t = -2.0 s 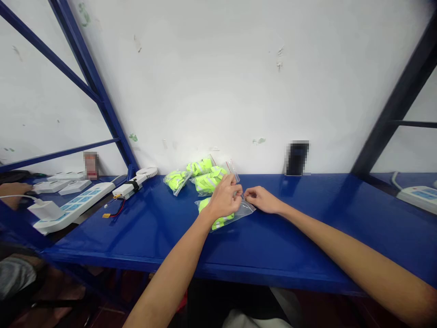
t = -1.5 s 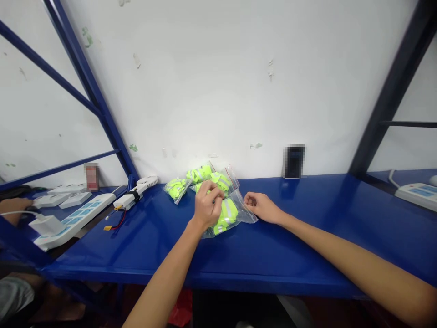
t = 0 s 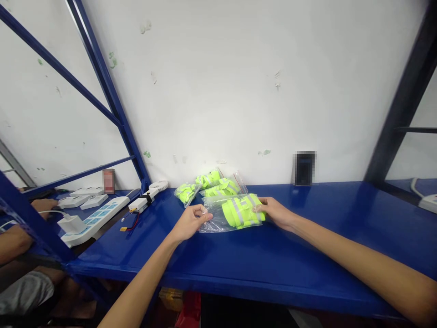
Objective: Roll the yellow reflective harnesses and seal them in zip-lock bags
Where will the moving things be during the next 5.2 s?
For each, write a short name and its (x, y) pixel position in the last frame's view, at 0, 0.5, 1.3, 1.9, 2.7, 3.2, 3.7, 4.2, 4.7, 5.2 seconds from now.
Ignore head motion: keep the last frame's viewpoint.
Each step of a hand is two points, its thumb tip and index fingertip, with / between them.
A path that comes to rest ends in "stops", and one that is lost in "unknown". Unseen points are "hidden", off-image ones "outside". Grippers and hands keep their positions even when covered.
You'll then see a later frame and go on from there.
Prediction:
yellow reflective harness: (242, 211) (266, 187) stops
yellow reflective harness: (217, 192) (217, 192) (218, 197) (220, 194) (224, 194) (223, 193) (232, 199) (231, 199) (236, 197) (268, 202)
clear zip-lock bag: (225, 214) (166, 226) (159, 224) (164, 220) stops
clear zip-lock bag: (220, 192) (220, 192) (222, 197) (226, 197) (229, 194) (230, 191) (239, 197) (235, 198) (236, 196) (195, 188)
left hand: (216, 216)/(207, 220) (152, 225)/(144, 222) (169, 227)/(166, 217) (238, 197)/(237, 197) (238, 203)/(239, 205) (239, 202)/(239, 204) (219, 191)/(217, 185) (218, 190)/(216, 197) (219, 188)/(223, 190) (174, 184)/(164, 182)
right hand: (252, 212)/(246, 207) (273, 179)/(276, 176) (237, 192)/(239, 195) (240, 197)/(241, 203) (241, 200)/(241, 205) (242, 198)/(242, 203) (248, 199)/(249, 199) (240, 204)/(240, 205) (244, 204)/(248, 203) (272, 198)/(278, 202)

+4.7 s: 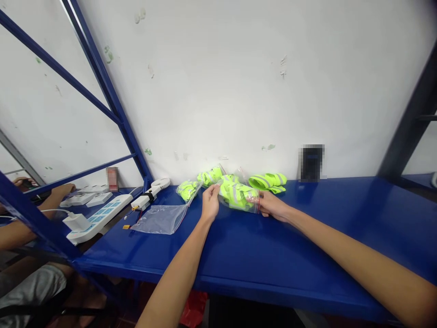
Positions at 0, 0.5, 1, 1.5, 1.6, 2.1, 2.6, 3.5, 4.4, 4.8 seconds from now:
yellow reflective harness: (238, 195) (272, 201) (271, 188) (278, 191) stops
yellow reflective harness: (188, 190) (188, 190) (188, 190) (188, 190) (191, 190) (215, 195) (232, 201) (235, 207) (243, 206) (247, 204)
clear zip-lock bag: (236, 196) (191, 189) (175, 205) (159, 222) stops
clear zip-lock bag: (190, 190) (190, 190) (190, 190) (190, 190) (193, 191) (215, 198) (236, 204) (239, 209) (243, 207) (240, 201)
left hand: (220, 186)/(225, 188) (174, 183)/(164, 180) unknown
right hand: (246, 203)/(251, 202) (276, 196)/(282, 200) (279, 184)/(289, 180) (257, 215)/(258, 218) (248, 225)/(249, 227) (252, 218)/(250, 215) (251, 206)/(253, 214) (251, 211)/(252, 216) (251, 215)/(247, 211) (252, 214)/(248, 200)

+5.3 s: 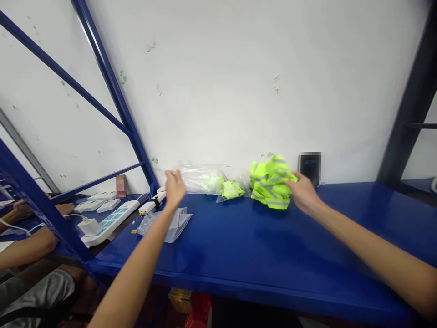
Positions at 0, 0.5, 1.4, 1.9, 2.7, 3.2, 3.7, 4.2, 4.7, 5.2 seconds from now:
yellow reflective harness: (231, 190) (231, 190) (230, 189) (228, 206) (232, 207) (236, 208) (235, 212) (238, 211) (241, 214) (242, 209)
clear zip-lock bag: (201, 179) (182, 201) stops
clear zip-lock bag: (234, 189) (234, 189) (231, 189) (230, 205) (237, 211) (239, 208) (239, 213) (240, 213) (241, 214) (238, 208)
left hand: (180, 171)/(179, 175) (172, 195)/(162, 193) (175, 201)/(182, 194) (222, 195)/(230, 197) (251, 215)/(245, 218) (228, 197)/(228, 206) (223, 198)/(222, 209) (222, 195)/(223, 203) (226, 199)/(223, 202) (223, 195)/(221, 200)

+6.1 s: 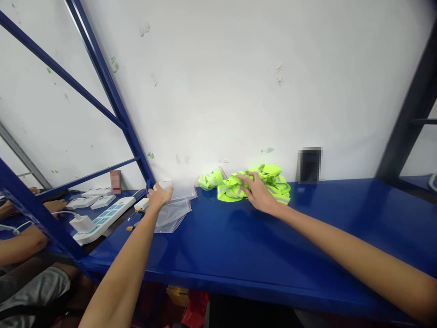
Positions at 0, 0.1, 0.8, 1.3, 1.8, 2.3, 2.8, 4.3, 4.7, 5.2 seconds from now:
yellow reflective harness: (234, 188) (234, 187) (246, 184) stops
yellow reflective harness: (210, 179) (210, 179) (210, 180) (209, 181) (222, 195) (225, 193) (226, 194) (235, 211) (242, 209) (247, 206)
clear zip-lock bag: (212, 179) (212, 179) (213, 178) (213, 180) (226, 200) (229, 195) (231, 198) (237, 212) (232, 206) (171, 208)
left hand: (172, 186)/(157, 184) (174, 188)/(162, 184) (228, 199)/(230, 199) (214, 194)/(215, 188) (236, 209)/(231, 214) (239, 208)/(236, 211) (239, 207)/(238, 211) (215, 191)/(217, 201) (210, 195)/(210, 194) (153, 195)/(150, 189)
right hand: (244, 187)/(237, 175) (244, 188)/(235, 180) (226, 175)/(226, 172) (213, 173)/(214, 177) (235, 206)/(237, 206) (243, 204)/(237, 205) (242, 205)/(241, 210) (243, 218)/(238, 203) (247, 212)/(245, 207) (253, 209)/(253, 194)

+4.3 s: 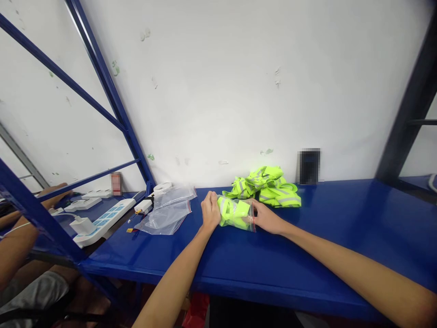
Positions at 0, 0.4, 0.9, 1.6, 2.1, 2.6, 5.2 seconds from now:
yellow reflective harness: (234, 212) (241, 210) (245, 208) (252, 208) (234, 219) (241, 208) (239, 239)
clear zip-lock bag: (237, 213) (232, 208) (171, 209) (167, 214) stops
left hand: (214, 193)/(216, 203) (210, 196)/(210, 196) (153, 197)/(149, 191) (243, 223)/(246, 207) (225, 191)/(228, 189) (238, 199)/(238, 193) (231, 186)/(231, 180)
right hand: (243, 220)/(237, 205) (247, 214)/(244, 209) (253, 211)/(252, 196) (263, 199)/(263, 181) (248, 246)/(238, 224) (266, 210)/(255, 195) (243, 186)/(244, 181)

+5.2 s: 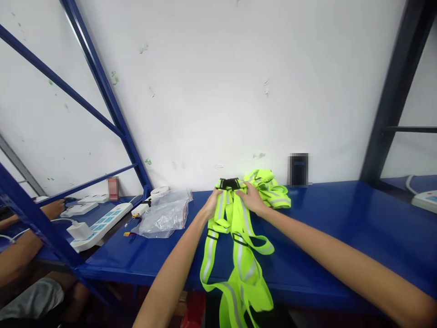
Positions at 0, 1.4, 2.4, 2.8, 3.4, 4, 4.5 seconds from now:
yellow reflective harness: (234, 239) (239, 245) (242, 242) (245, 243) (239, 239) (250, 234) (251, 232)
left hand: (226, 189)/(225, 183) (228, 193)/(243, 197) (232, 197)/(230, 189) (226, 192)/(243, 193) (227, 193)/(235, 194) (230, 207)/(229, 191) (232, 200)/(227, 191)
right hand: (236, 188)/(238, 183) (244, 203)/(238, 199) (243, 197)/(246, 185) (243, 200)/(246, 187) (244, 201)/(238, 195) (243, 204)/(238, 193) (242, 202)/(242, 199)

